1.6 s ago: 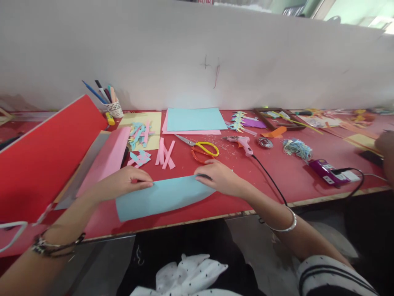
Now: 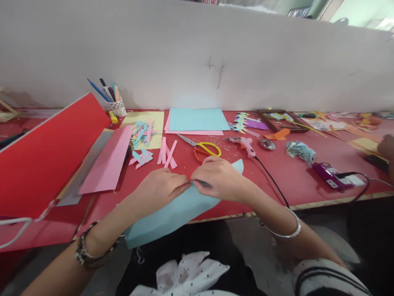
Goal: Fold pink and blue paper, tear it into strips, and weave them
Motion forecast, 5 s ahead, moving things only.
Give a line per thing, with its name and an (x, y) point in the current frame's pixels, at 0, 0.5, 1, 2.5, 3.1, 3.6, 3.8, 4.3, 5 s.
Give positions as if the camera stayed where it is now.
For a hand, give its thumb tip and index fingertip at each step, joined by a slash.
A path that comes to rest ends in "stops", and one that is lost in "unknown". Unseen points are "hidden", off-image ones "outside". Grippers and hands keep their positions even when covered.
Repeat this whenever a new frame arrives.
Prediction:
long folded light blue paper sheet: (183, 205) (178, 200) (174, 198) (182, 193) (176, 190) (168, 195) (170, 191) (173, 191) (170, 202)
left hand: (189, 183)/(179, 194) (178, 182)/(167, 193) (173, 176)/(162, 188) (188, 174)/(178, 181) (166, 173)/(154, 184) (163, 176)/(151, 187) (173, 174)/(173, 177) (161, 175)/(158, 188) (179, 172)/(171, 184)
right hand: (198, 178)/(200, 186) (219, 173)/(220, 179) (203, 172)/(201, 168) (195, 169)/(195, 176) (225, 172)/(225, 179) (194, 171)/(195, 173) (190, 172)/(191, 178) (214, 178)/(214, 184) (183, 180)/(189, 185)

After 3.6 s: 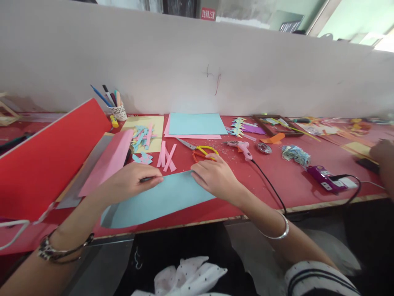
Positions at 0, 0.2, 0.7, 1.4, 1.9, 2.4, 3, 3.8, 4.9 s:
long folded light blue paper sheet: (167, 196) (170, 192) (172, 192) (170, 203) (186, 189) (127, 190) (185, 173) (188, 181) (185, 183)
left hand: (163, 177)/(152, 188) (172, 176)/(173, 178) (161, 177)/(158, 190) (178, 174)/(170, 185) (133, 175)/(128, 187) (139, 160)/(146, 168) (183, 152)/(184, 152) (179, 156)/(186, 158) (175, 156)/(185, 157)
right hand: (192, 172)/(193, 175) (189, 174)/(190, 180) (212, 179)/(212, 186) (182, 181)/(187, 186) (213, 174)/(218, 184) (213, 163)/(211, 170) (197, 149)/(191, 143) (194, 152)/(193, 150) (193, 152)/(193, 152)

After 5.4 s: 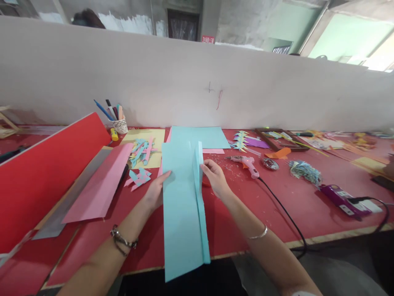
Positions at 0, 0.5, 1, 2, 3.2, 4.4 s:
long folded light blue paper sheet: (184, 206) (180, 209) (178, 197) (164, 180) (177, 184) (237, 172)
left hand: (171, 174)/(182, 173) (168, 172)/(176, 172) (158, 167)/(167, 166) (138, 161)/(145, 155) (164, 170)/(166, 169) (170, 214)/(187, 215)
right hand: (200, 165)/(203, 170) (202, 164)/(204, 169) (190, 177)/(192, 177) (188, 190)/(193, 191) (189, 178)/(191, 183) (228, 163)/(224, 168)

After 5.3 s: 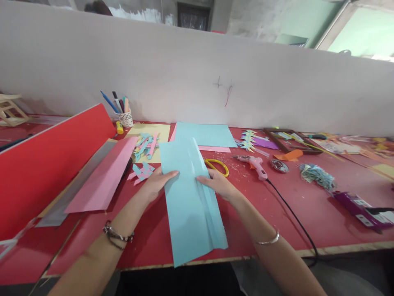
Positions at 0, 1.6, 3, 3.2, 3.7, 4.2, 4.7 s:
long folded light blue paper sheet: (190, 197) (183, 199) (183, 183) (190, 173) (202, 155) (205, 155) (199, 164)
left hand: (182, 171)/(179, 168) (178, 168)/(176, 170) (162, 171)/(169, 168) (165, 158)/(183, 162) (161, 155)/(174, 161) (178, 169)/(175, 169) (157, 154)/(170, 159)
right hand: (194, 179)/(193, 178) (204, 165)/(206, 172) (204, 164)/(203, 166) (208, 162)/(206, 163) (216, 162)/(217, 156) (216, 160)/(219, 156) (214, 164)/(215, 160)

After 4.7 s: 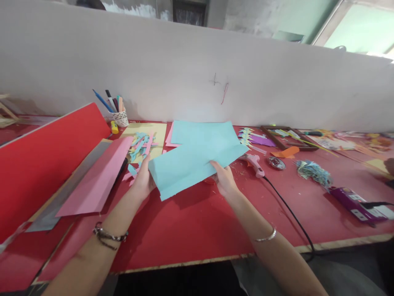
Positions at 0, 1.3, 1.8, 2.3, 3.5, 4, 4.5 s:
long folded light blue paper sheet: (195, 163) (186, 171) (187, 177) (202, 185) (185, 187) (178, 202) (183, 201)
long folded pink paper sheet: (97, 178) (102, 176) (138, 167) (176, 157) (176, 144) (161, 143) (164, 135)
left hand: (152, 154)/(165, 159) (116, 183)/(118, 184) unknown
right hand: (211, 162)/(211, 159) (205, 163)/(206, 160) (202, 164)/(202, 163) (201, 164)/(200, 165) (198, 172)/(197, 171) (189, 182)/(189, 184) (190, 174)/(191, 176)

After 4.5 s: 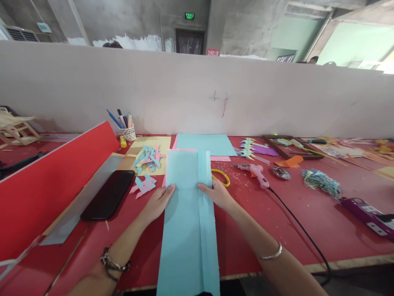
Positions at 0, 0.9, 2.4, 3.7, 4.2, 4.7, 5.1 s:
long folded pink paper sheet: (171, 150) hidden hidden hidden hidden hidden (178, 209)
left hand: (179, 185)/(169, 199) (176, 182)/(164, 195) (175, 182)/(161, 195) unknown
right hand: (195, 186)/(195, 188) (194, 186)/(197, 191) (195, 185)/(198, 190) (203, 177)/(203, 182) stops

